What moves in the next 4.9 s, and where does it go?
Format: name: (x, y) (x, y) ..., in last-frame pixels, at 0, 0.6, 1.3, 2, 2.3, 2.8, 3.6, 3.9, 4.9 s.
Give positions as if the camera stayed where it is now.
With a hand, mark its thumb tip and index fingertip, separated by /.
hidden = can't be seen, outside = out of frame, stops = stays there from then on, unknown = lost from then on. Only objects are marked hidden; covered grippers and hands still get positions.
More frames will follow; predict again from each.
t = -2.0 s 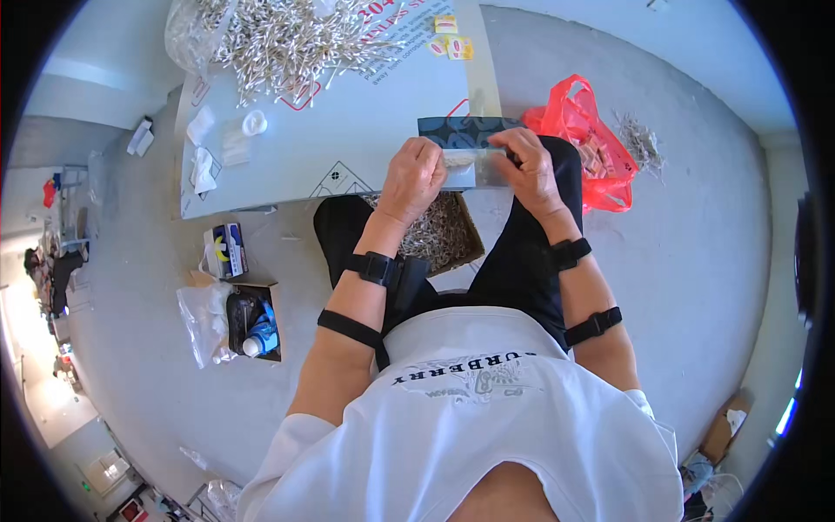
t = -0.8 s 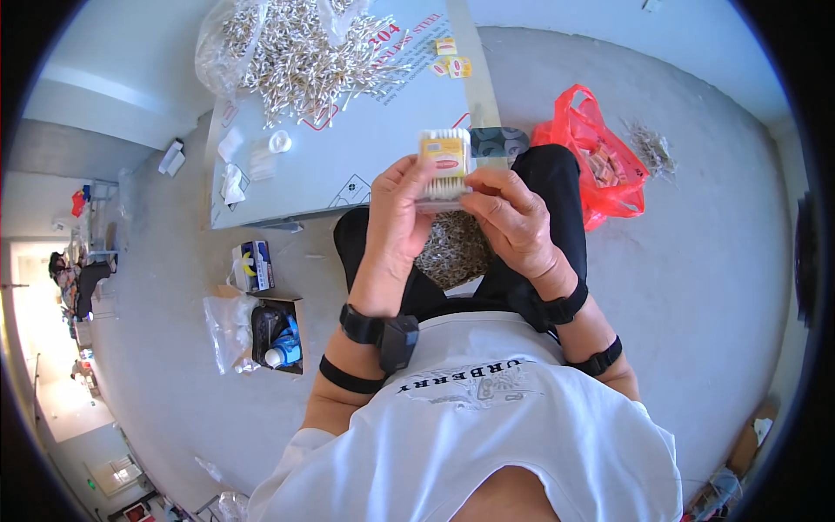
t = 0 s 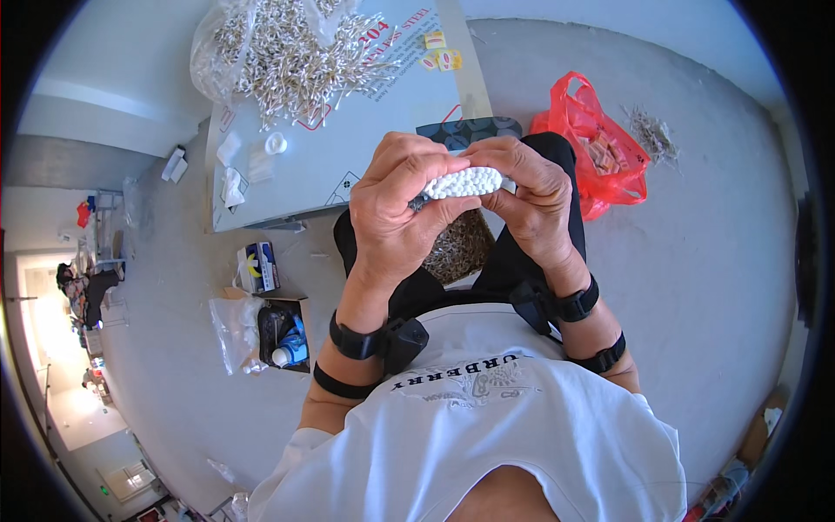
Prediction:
clear packet of cotton swabs with yellow label: (462, 183) (454, 187) (459, 173) (466, 191) (461, 170) (470, 165) (473, 161) (459, 161) hidden
left hand: (476, 200)/(461, 160) (484, 203)/(471, 167) (464, 189)/(454, 157) (471, 198)/(480, 170) (467, 183)/(469, 157) (467, 179)/(466, 159) (459, 169)/(468, 145) (460, 178)/(467, 154) (303, 161)/(305, 166)
right hand: (471, 199)/(467, 163) (469, 200)/(459, 165) (469, 187)/(465, 155) (474, 165)/(462, 164) (498, 166)/(488, 141) (471, 159)/(471, 158) (460, 162)/(469, 150) (481, 154)/(477, 146) (474, 151)/(472, 153)

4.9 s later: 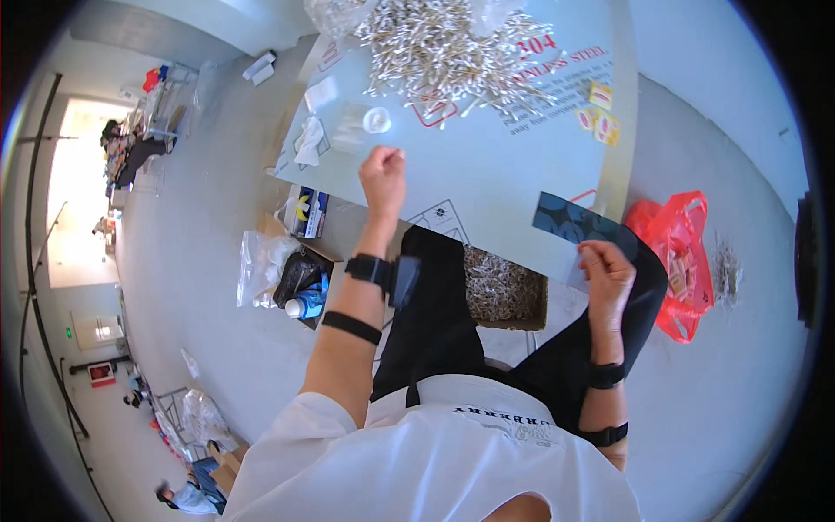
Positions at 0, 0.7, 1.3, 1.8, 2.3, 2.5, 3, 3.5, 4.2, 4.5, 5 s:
small empty clear plastic bag: hidden hidden (362, 130) (330, 133) (522, 257) (543, 260) (555, 263) (562, 274) (570, 281) (600, 266) (659, 240)
left hand: (403, 152)/(404, 158) (376, 118)/(368, 119) (362, 142)/(351, 142) (341, 142)/(336, 145) (516, 250)/(512, 241) (530, 246)/(529, 241) (540, 256)/(532, 263) (567, 259)/(552, 273) (571, 274)/(552, 278) (580, 250)/(583, 252) (649, 230)/(652, 228)
right hand: (585, 248)/(582, 248) (545, 228)/(544, 227) (543, 226)/(542, 223) (542, 222)/(543, 219) (538, 236)/(528, 232) (566, 246)/(553, 243) (583, 260)/(578, 254) (553, 276)/(558, 277) (580, 275)/(573, 281) (579, 276)/(585, 281) (646, 253)/(640, 257)

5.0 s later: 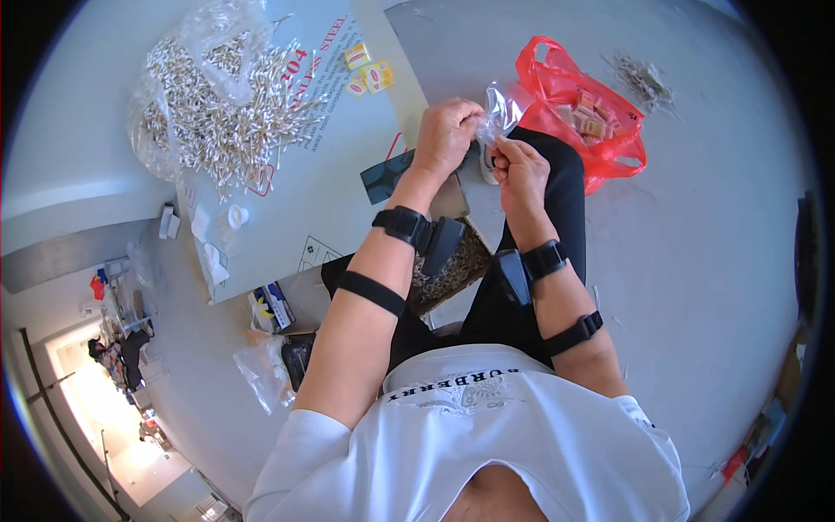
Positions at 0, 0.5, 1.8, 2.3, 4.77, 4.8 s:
small empty clear plastic bag: (497, 115) (498, 123) (504, 134) (481, 124) (468, 142) (465, 143)
left hand: (478, 117)/(480, 112) (475, 121)/(480, 114) (466, 130)/(478, 123) (445, 141)/(456, 129) (460, 149)/(455, 158) (458, 150)/(453, 159)
right hand: (498, 136)/(495, 144) (491, 140)/(490, 147) (485, 146)/(481, 154) (476, 145)/(471, 157) (473, 161)/(480, 168) (471, 161)/(479, 169)

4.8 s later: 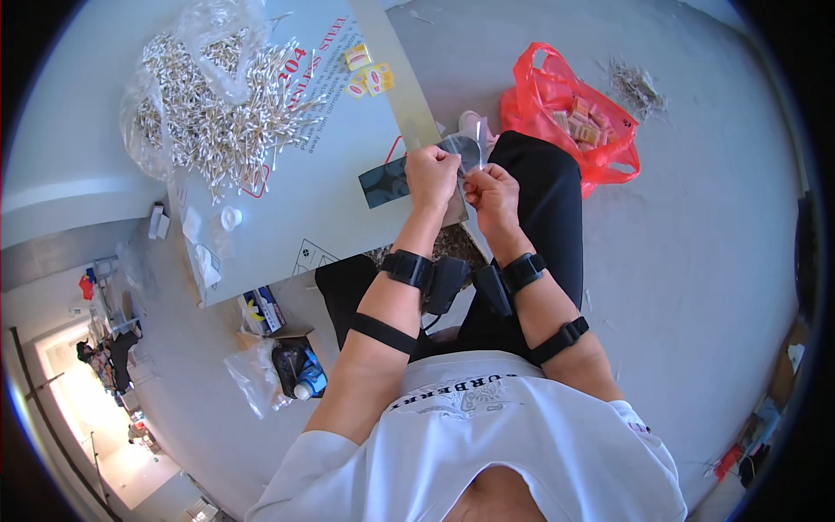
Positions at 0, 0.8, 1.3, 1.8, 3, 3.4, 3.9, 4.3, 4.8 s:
small bunch of cotton swabs: hidden hidden hidden hidden (321, 164) (332, 184) (324, 175) (341, 178) (349, 190)
left hand: (456, 155)/(450, 164) (446, 161)/(436, 167) (362, 158)/(357, 156) (329, 158)/(305, 138) (291, 155)/(280, 127) (342, 207)/(322, 176) (304, 179)/(292, 170) (351, 203)/(321, 175) (341, 192)/(309, 169)
right hand: (469, 166)/(476, 173) (459, 179)/(467, 184) (413, 211)/(424, 210) (330, 140)/(324, 92) (340, 159)/(333, 149) (361, 180)/(347, 174) (369, 170)/(364, 161) (368, 179)/(359, 158) (376, 185)/(371, 177)

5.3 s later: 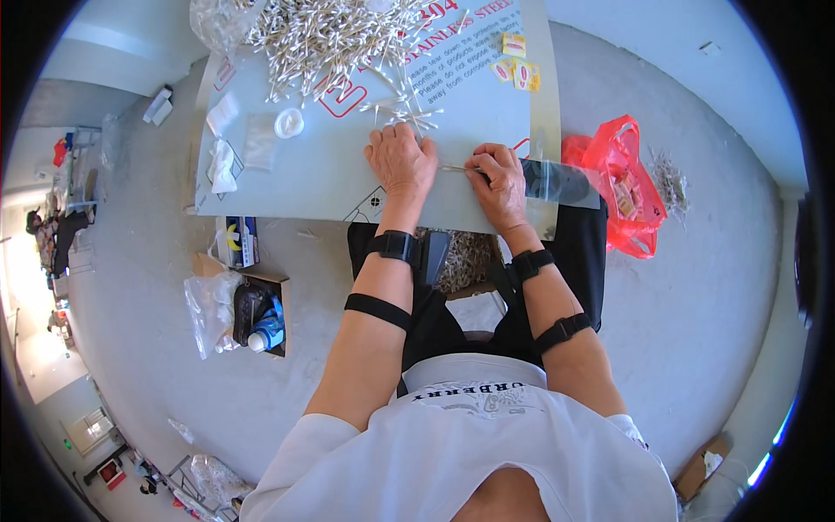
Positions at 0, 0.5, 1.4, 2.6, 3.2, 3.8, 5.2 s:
left hand: (425, 138)/(410, 139) (423, 155)/(420, 147) (395, 135)/(374, 98) (406, 124)/(385, 93) (434, 127)/(434, 123) (454, 149)/(455, 139) (396, 141)/(396, 138)
right hand: (472, 173)/(474, 166) (472, 170)/(479, 153) (456, 153)/(466, 131) (456, 128)/(457, 125) (469, 136)/(469, 132) (477, 193)/(490, 135) (444, 148)/(443, 142)

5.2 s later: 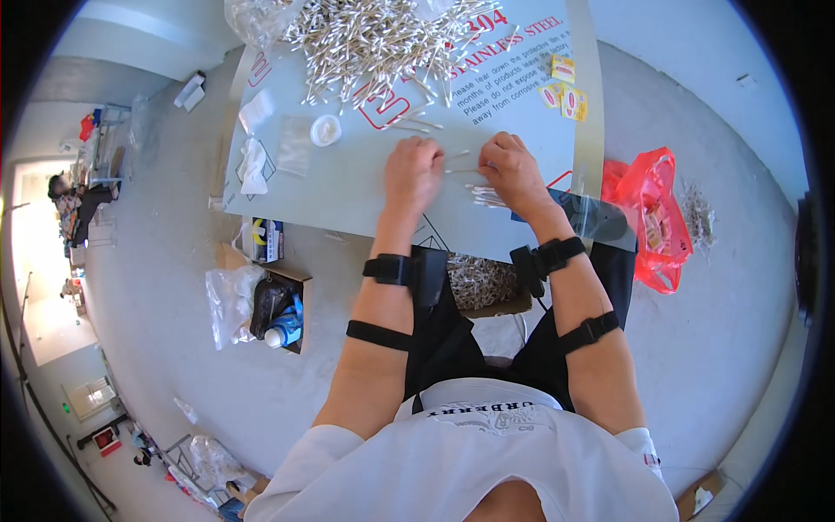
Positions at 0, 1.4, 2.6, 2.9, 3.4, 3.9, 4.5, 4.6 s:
small bunch of cotton swabs: (487, 196) (510, 199) (521, 203) (525, 191) (512, 185) stops
left hand: (436, 158)/(436, 154) (467, 174)/(485, 162) (526, 247)/(512, 190) (534, 224)/(516, 165) (496, 197)/(497, 179) (496, 188)/(500, 185) (494, 179)/(497, 172) (499, 180)/(500, 171)
right hand: (484, 170)/(484, 164) (541, 198)/(544, 174) (568, 186)/(557, 166) (564, 187)/(556, 168) (535, 196)/(537, 187) (540, 191)/(542, 187) (546, 201)/(547, 194) (537, 204)/(537, 199)

